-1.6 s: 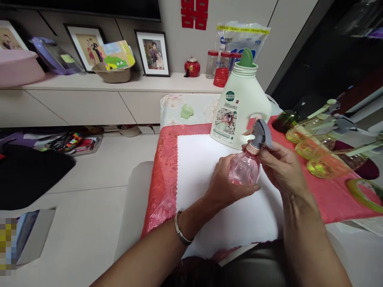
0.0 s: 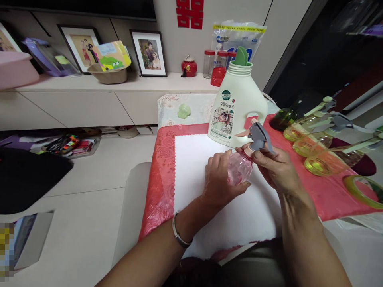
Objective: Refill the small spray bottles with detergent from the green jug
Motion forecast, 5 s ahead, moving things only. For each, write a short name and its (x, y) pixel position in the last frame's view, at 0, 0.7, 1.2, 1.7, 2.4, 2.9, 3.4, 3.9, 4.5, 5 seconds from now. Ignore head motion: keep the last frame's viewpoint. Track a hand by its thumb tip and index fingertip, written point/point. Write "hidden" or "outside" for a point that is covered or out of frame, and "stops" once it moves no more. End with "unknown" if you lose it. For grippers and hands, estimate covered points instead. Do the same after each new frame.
pink translucent spray bottle: (239, 167) (235, 164) (237, 165) (236, 166) (239, 168) (240, 169) (240, 171) (242, 173) (250, 170) (243, 163)
grey trigger spray head with tube: (258, 136) (248, 135) (249, 136) (248, 136) (248, 133) (251, 136) (250, 136) (251, 137) (280, 129) (273, 124)
left hand: (249, 185)/(233, 152) (243, 179)/(236, 144) (244, 180)/(237, 146) (245, 181)/(236, 146) (250, 184)/(236, 143) (253, 189)/(230, 143) (256, 192)/(228, 144) (259, 196)/(230, 145) (247, 169)/(245, 157) (247, 172)/(239, 151)
right hand: (252, 154)/(246, 150) (243, 155)/(238, 145) (245, 153)/(247, 139) (243, 153)/(244, 142) (250, 151)/(244, 145) (248, 154)/(243, 145) (247, 153)/(243, 147) (253, 154)/(243, 151) (278, 148)/(264, 139) (265, 151)/(253, 135)

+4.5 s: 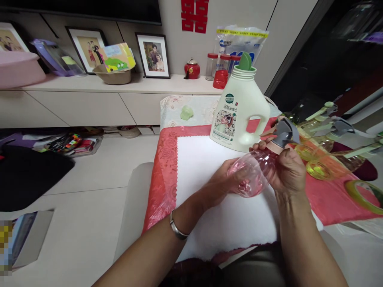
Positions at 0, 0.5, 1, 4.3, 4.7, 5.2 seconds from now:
pink translucent spray bottle: (253, 172) (246, 166) (241, 159) (292, 153) stops
grey trigger spray head with tube: (284, 133) (277, 128) (283, 129) (325, 131) stops
left hand: (250, 171)/(247, 160) (250, 174)/(241, 154) (249, 174)/(224, 146) (239, 170)/(237, 181) (247, 185)/(245, 196) (246, 184)/(244, 196)
right hand: (280, 151)/(267, 143) (268, 154)/(256, 138) (246, 164)/(255, 130) (267, 184)/(265, 185) (264, 183)/(264, 186) (265, 183)/(263, 187)

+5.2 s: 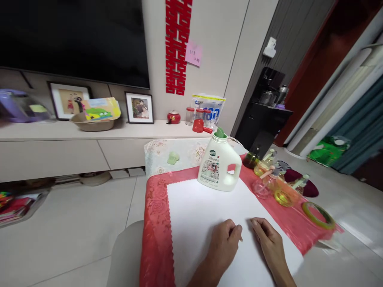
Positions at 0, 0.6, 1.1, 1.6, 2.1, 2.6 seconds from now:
left hand: (238, 226)/(240, 241) (219, 219)/(216, 199) (206, 214)/(213, 189) (206, 215)/(212, 192) (206, 216)/(214, 191) (208, 213)/(209, 194)
right hand: (252, 221)/(251, 224) (237, 219)/(234, 210) (231, 214)/(232, 188) (229, 215)/(230, 188) (229, 210)/(229, 185) unknown

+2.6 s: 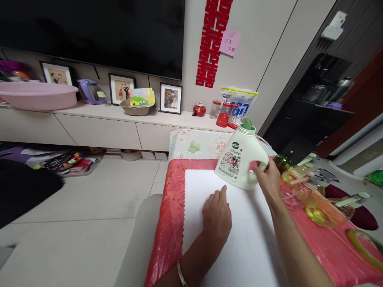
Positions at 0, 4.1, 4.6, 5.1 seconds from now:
pink translucent spray bottle: (293, 195) hidden hidden (326, 211)
grey trigger spray head with tube: (314, 179) hidden (178, 156) (189, 164)

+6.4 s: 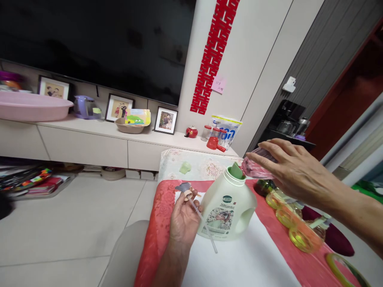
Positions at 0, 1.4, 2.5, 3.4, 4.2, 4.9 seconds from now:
pink translucent spray bottle: (259, 165) (273, 179) (259, 279) outside outside outside
grey trigger spray head with tube: (184, 189) (180, 190) (186, 190) (204, 227) (210, 238) (203, 238)
left hand: (187, 193)/(188, 192) (183, 192)/(186, 190) (195, 199)/(191, 190) (220, 243)/(215, 227) (223, 257)/(222, 241) (213, 247)/(220, 244)
right hand: (272, 169)/(248, 155) (276, 186)/(270, 162) outside/(263, 249) outside/(256, 260) outside/(256, 270) outside/(250, 270)

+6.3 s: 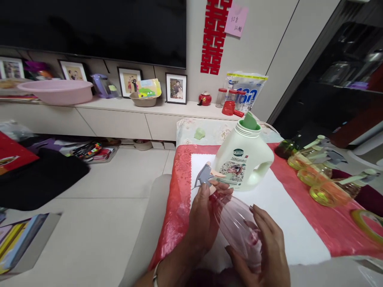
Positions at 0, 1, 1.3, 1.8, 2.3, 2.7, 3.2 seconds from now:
left hand: (206, 180)/(217, 184) (206, 182)/(216, 187) (205, 182)/(217, 189) (206, 183)/(220, 191) (203, 180)/(216, 187) (210, 182)/(223, 191) (208, 180)/(223, 190)
right hand: (235, 242)/(253, 213) (243, 253)/(255, 206) (264, 230)/(251, 209) (255, 230)/(249, 212) (243, 238)/(244, 212) (233, 246)/(253, 211) (233, 243)/(255, 208)

